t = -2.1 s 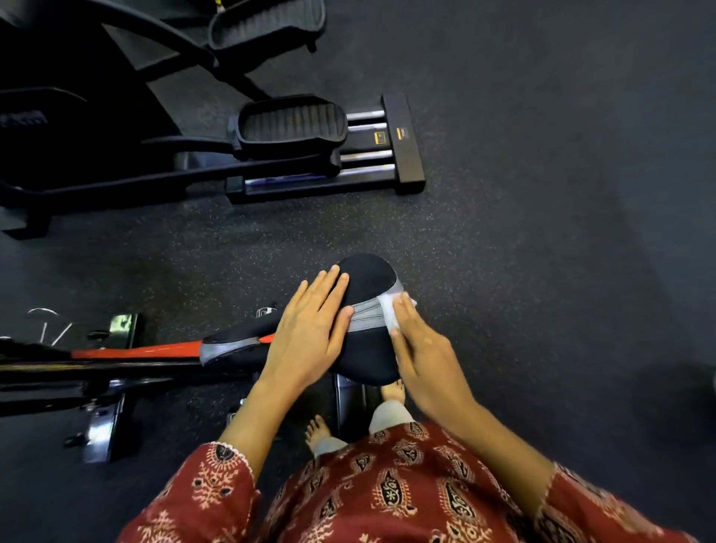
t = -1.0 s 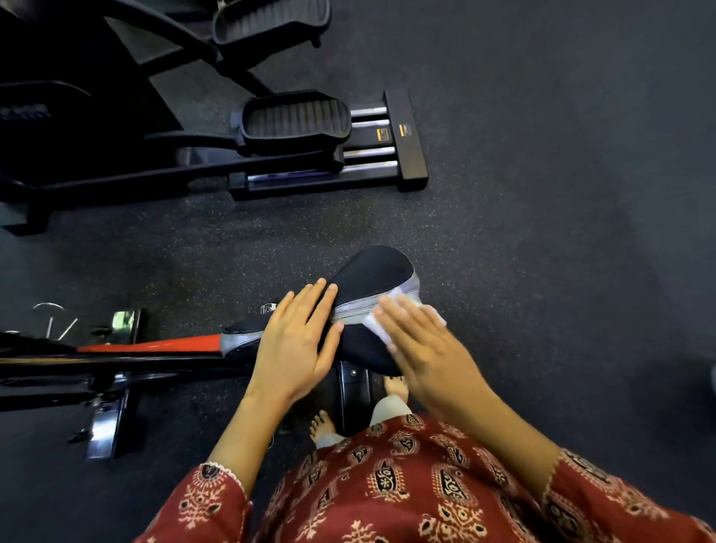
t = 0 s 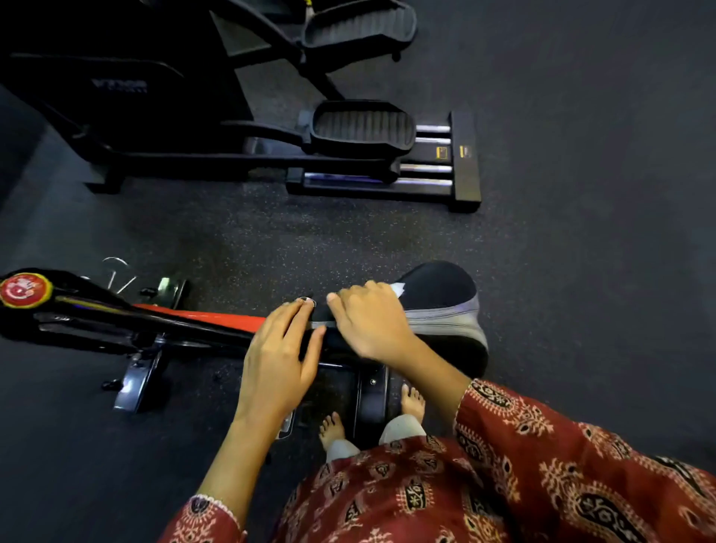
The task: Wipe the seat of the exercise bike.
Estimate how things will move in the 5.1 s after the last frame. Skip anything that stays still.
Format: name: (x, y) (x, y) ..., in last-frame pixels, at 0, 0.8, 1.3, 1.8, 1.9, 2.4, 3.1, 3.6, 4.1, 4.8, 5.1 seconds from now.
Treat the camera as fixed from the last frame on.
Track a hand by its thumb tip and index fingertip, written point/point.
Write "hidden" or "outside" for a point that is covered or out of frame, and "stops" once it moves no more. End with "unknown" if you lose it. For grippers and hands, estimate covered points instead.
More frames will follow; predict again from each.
white cleaning wipe: (389, 293) (351, 302) (386, 302) (435, 275) (416, 285) (467, 333) (451, 356) (432, 381) (442, 369) (454, 360) (451, 367)
left hand: (316, 326)/(306, 304) (294, 343)/(283, 317) (322, 331)/(320, 305) (376, 328)/(367, 299) (388, 328)/(380, 297) (444, 352)/(447, 308) (348, 346)/(378, 329) (333, 345)/(366, 333) (350, 354)/(367, 333) (394, 376)/(398, 336) (388, 376)/(394, 340)
right hand: (335, 296)/(349, 319) (348, 296)/(353, 305) (392, 316)/(395, 288) (430, 289)/(432, 268) (407, 301)/(405, 285) (467, 350)/(472, 316) (442, 376)/(452, 344) (433, 392)/(418, 365) (436, 382)/(421, 354) (458, 381)/(463, 346) (451, 385)/(455, 350)

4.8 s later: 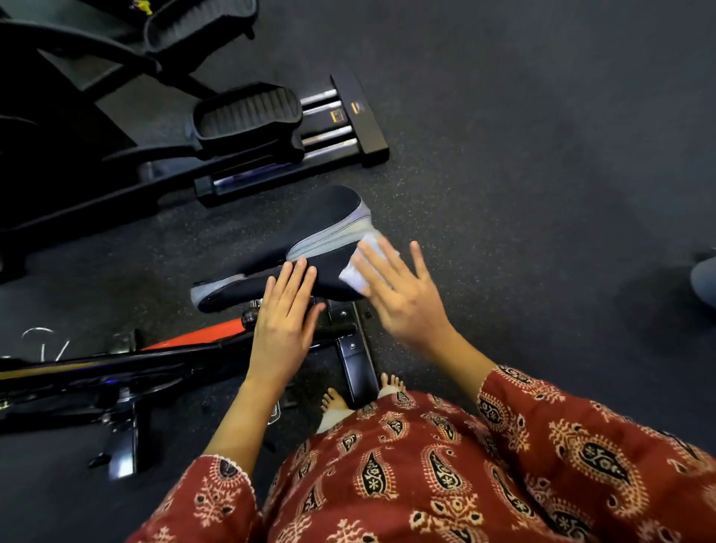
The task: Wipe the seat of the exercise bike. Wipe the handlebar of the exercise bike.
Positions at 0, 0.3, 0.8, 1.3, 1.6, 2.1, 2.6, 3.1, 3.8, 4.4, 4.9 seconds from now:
white cleaning wipe: (361, 264) (362, 272) (288, 277) (260, 268) (254, 271) (338, 239) (299, 219) (352, 201) (330, 247) (174, 309) outside
left hand: (317, 301)/(306, 264) (310, 302)/(302, 269) (211, 317)/(205, 287) (186, 303)/(190, 278) (206, 305)/(212, 279) (248, 282)/(254, 259) (283, 259)/(276, 242) (313, 242)/(302, 225) (294, 266)/(278, 244) (94, 382)/(95, 360) outside
right hand: (371, 281)/(364, 249) (370, 288)/(358, 254) (282, 290)/(263, 273) (257, 274)/(266, 247) (253, 280)/(262, 250) (330, 247)/(351, 220) (288, 230)/(290, 210) (343, 212)/(354, 196) (335, 250)/(326, 230) (166, 313)/(160, 307) unknown

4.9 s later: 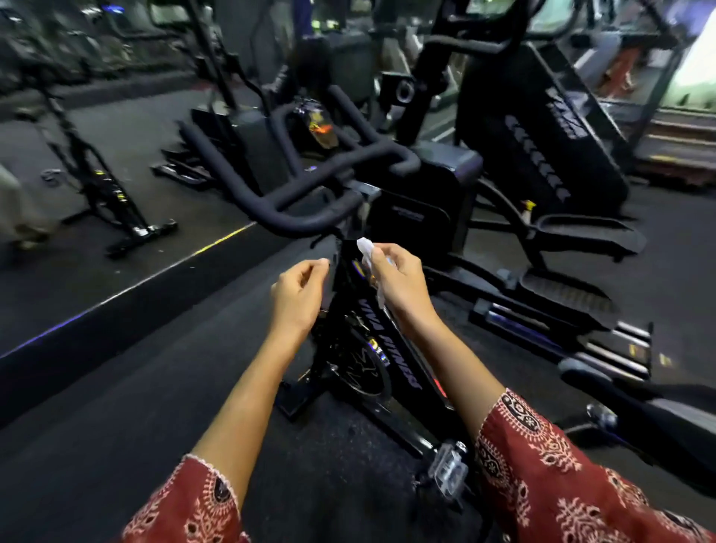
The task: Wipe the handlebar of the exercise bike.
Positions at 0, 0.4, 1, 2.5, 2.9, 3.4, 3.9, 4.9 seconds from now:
white cleaning wipe: (369, 257) (234, 213) (176, 114) (243, 203) (248, 200) (276, 213) (326, 218) (336, 207)
left hand: (328, 260)/(331, 266) (211, 239)/(206, 232) (163, 154)/(166, 144) (194, 160)/(200, 137) (201, 166)/(208, 146) (245, 196)/(253, 183) (287, 215)/(293, 205) (295, 213)/(297, 208)
right hand: (356, 241)/(352, 254) (235, 213)/(231, 208) (178, 122)/(183, 114) (233, 193)/(258, 188) (229, 185)/(249, 172) (264, 211)/(279, 202) (322, 196)/(329, 209) (337, 190)/(338, 201)

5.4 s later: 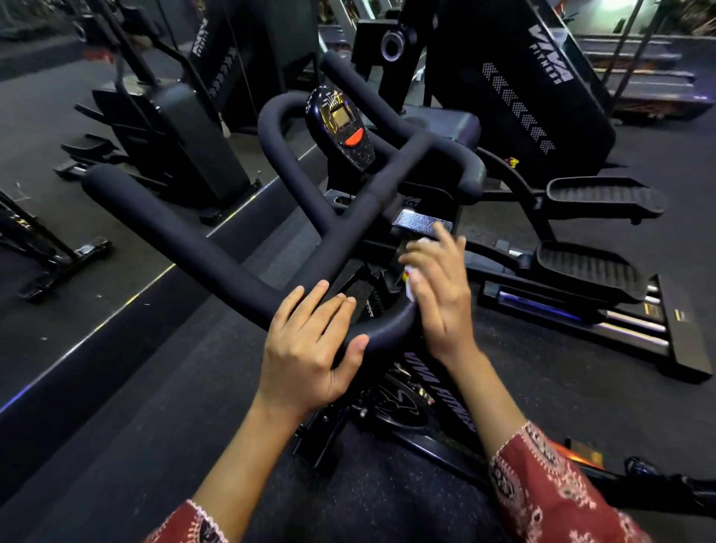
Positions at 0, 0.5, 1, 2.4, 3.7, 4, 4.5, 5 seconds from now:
white cleaning wipe: (411, 283) (398, 304) (363, 333) (157, 206) (277, 294) (341, 236) (340, 232) (389, 176)
left hand: (359, 325)/(346, 296) (357, 327)/(344, 296) (327, 339)/(318, 291) (83, 195)/(94, 163) (273, 293)/(245, 262) (307, 273)/(277, 241) (354, 248)/(325, 206) (385, 229)/(346, 208)
right hand: (406, 277)/(396, 276) (397, 290)/(387, 285) (363, 317)/(358, 308) (141, 216)/(162, 181) (283, 302)/(264, 276) (348, 239)/(331, 233) (353, 239)/(319, 235) (403, 186)/(384, 158)

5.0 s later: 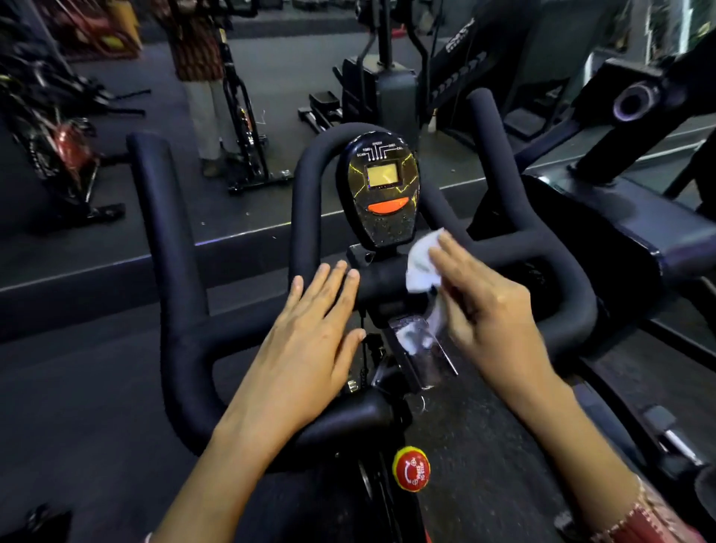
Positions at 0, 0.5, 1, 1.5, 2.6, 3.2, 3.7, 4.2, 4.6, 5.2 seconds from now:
white cleaning wipe: (425, 266) (402, 323) (421, 360) (446, 378) (195, 348) (252, 350) (401, 289) (477, 260) (475, 264) (517, 234)
left hand: (358, 325)/(346, 274) (367, 317)/(351, 267) (368, 317)/(353, 266) (367, 317)/(354, 265) (173, 379)/(167, 311) (201, 373)/(211, 303) (332, 352)/(333, 286) (427, 300)/(412, 266) (470, 286)/(449, 252) (502, 275)/(476, 245)
right hand: (437, 287)/(432, 242) (396, 355)/(388, 336) (419, 379)/(406, 367) (461, 393)/(444, 395) (190, 333)/(196, 327) (248, 342)/(236, 313) (410, 312)/(392, 282) (463, 269)/(438, 229) (515, 259)/(487, 246) (541, 248)/(522, 238)

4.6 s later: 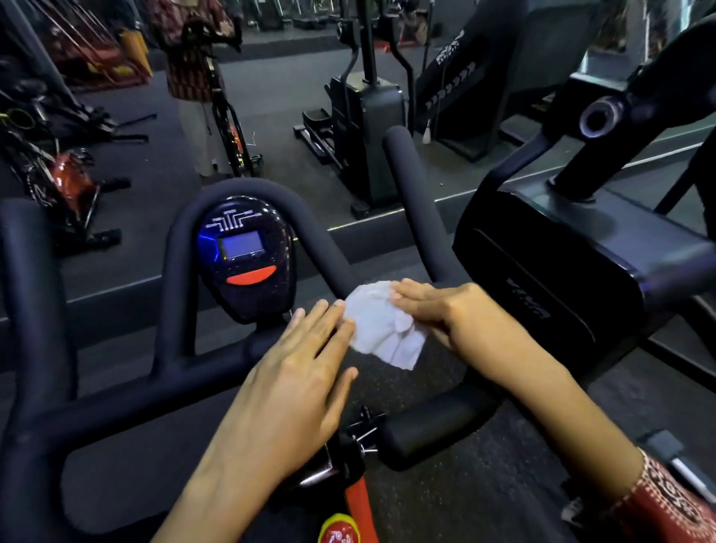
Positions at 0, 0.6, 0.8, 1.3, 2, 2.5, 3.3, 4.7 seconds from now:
white cleaning wipe: (384, 322) (435, 285) (456, 265) (455, 298) (463, 331) (460, 378) (467, 390) (274, 294)
left hand: (350, 362)/(341, 317) (401, 340)/(386, 301) (408, 328)/(398, 292) (411, 324)/(406, 289) (423, 343)/(422, 311) (427, 450)/(429, 408) (389, 469)/(397, 435) (219, 333)/(213, 296)
right hand: (424, 318)/(398, 301) (459, 302)/(444, 288) (460, 286)/(445, 266) (453, 286)/(456, 246) (472, 316)/(474, 285) (471, 370)/(452, 362) (493, 375)/(465, 354) (287, 269)/(284, 261)

